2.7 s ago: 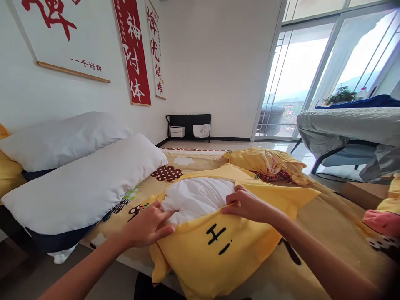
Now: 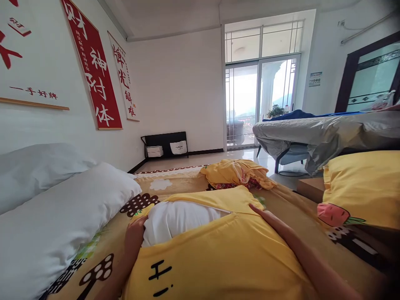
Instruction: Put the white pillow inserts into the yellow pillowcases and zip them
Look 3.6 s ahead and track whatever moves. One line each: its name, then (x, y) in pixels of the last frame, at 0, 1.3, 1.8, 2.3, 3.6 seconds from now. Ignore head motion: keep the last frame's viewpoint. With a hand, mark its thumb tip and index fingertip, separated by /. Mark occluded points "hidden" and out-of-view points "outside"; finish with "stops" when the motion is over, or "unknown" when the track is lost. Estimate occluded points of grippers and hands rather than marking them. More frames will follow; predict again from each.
white pillow insert: (180, 222) (188, 233) (173, 234) (191, 243) (208, 243)
yellow pillowcase printed "Hi": (222, 254) (249, 217) (239, 216) (244, 251) (246, 261)
right hand: (248, 203)/(247, 208) (317, 209)/(327, 226) (292, 208)/(293, 218) (262, 207)/(261, 200) outside/(153, 278)

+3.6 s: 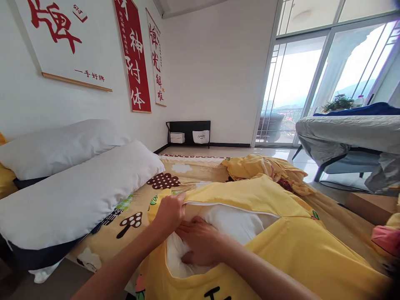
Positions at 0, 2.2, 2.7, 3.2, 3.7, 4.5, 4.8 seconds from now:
white pillow insert: (226, 225) (204, 190) (203, 189) (204, 193) (207, 200) (213, 219) (216, 223)
yellow pillowcase printed "Hi": (266, 250) (228, 223) (225, 221) (223, 226) (224, 238) (253, 243) (246, 242)
left hand: (179, 202)/(182, 206) (162, 187)/(161, 189) (160, 200)/(160, 206) (151, 207)/(149, 202) (176, 216)/(168, 221) (179, 279)/(174, 283) (176, 270)/(175, 290)

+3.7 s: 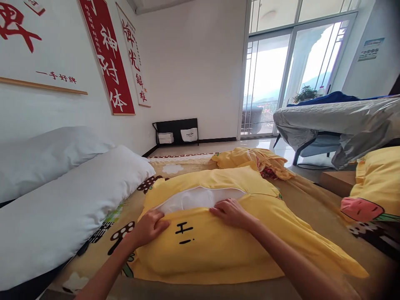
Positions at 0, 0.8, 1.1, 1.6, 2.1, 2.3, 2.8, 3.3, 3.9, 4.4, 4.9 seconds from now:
white pillow insert: (199, 198) (206, 217) (209, 220) (211, 214) (218, 194) (216, 193) (206, 196) (201, 201) (209, 200) (207, 200) (201, 203)
yellow pillowcase printed "Hi": (219, 233) (246, 234) (239, 233) (234, 236) (220, 241) (225, 231) (223, 238) (226, 234) (230, 229) (227, 231) (225, 242)
left hand: (169, 220)/(161, 227) (177, 285)/(173, 291) (173, 277)/(175, 299) (123, 288)/(124, 287) (138, 262)/(144, 258) (141, 249)/(143, 244) (123, 268)/(123, 272) (157, 258)/(156, 249) (153, 269)/(153, 267) (152, 259)/(147, 282) (133, 287)/(139, 298)
right hand: (209, 208)/(222, 217) (179, 260)/(178, 259) (159, 271)/(156, 265) (165, 249)/(166, 252) (176, 200)/(175, 200) (175, 198)/(173, 198) (181, 219)/(184, 221) (180, 243)/(173, 234) (175, 222)/(171, 226) (162, 226)/(161, 223) (193, 232)/(190, 229)

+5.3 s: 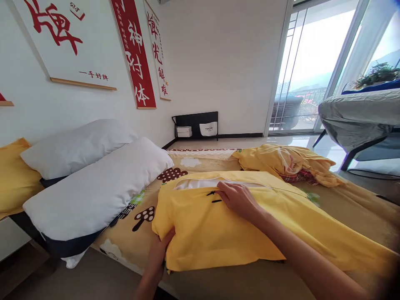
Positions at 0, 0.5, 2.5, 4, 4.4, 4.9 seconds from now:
white pillow insert: (209, 184) (218, 186) (219, 272) (224, 198) (219, 217) (223, 186)
yellow pillowcase printed "Hi": (231, 223) (228, 217) (229, 228) (233, 230) (236, 229) (244, 172)
left hand: (175, 226)/(170, 218) (159, 216)/(153, 221) (145, 237)/(142, 252) unknown
right hand: (217, 189)/(220, 194) (261, 193)/(272, 203) (331, 286)/(324, 269) (302, 212)/(279, 199) (320, 233)/(304, 237) (355, 174)/(340, 183)

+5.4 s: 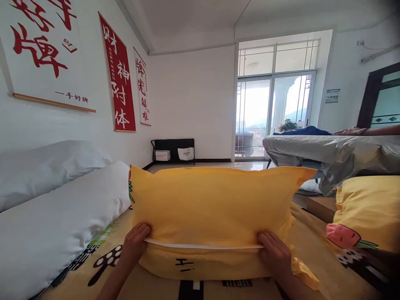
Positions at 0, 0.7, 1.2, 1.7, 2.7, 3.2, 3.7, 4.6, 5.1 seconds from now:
white pillow insert: (201, 247) (204, 259) (205, 258) (205, 232) (209, 235) (207, 250) (205, 251) (201, 263) (199, 274)
yellow pillowcase printed "Hi": (212, 221) (210, 225) (212, 223) (212, 206) (213, 211) (212, 219) (215, 219) (214, 227) (215, 230)
left hand: (142, 232)/(149, 237) (144, 246)/(151, 252) (141, 245)/(155, 240) (173, 210)/(180, 215) (174, 225)/(180, 231) (176, 232)/(183, 237) unknown
right hand: (268, 243)/(258, 245) (270, 247)/(264, 252) (275, 242)/(265, 241) (243, 213)/(236, 216) (245, 220)/(240, 226) (245, 231)/(240, 239) (224, 218)/(217, 200) (239, 176)/(245, 184) (288, 178)/(295, 196)

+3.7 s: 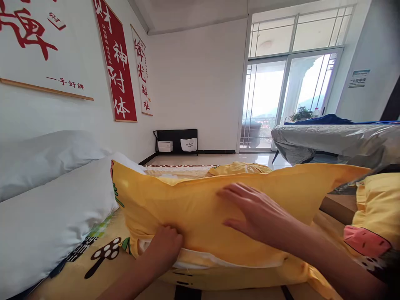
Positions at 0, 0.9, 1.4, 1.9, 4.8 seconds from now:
white pillow insert: (203, 262) (198, 275) (196, 280) hidden (197, 269)
yellow pillowcase printed "Hi": (216, 223) (215, 232) (217, 231) (221, 238) (217, 226)
right hand: (227, 222)/(219, 201) (246, 172)/(253, 182) (310, 176)/(316, 197) (340, 176)/(346, 190) (300, 179)/(297, 193)

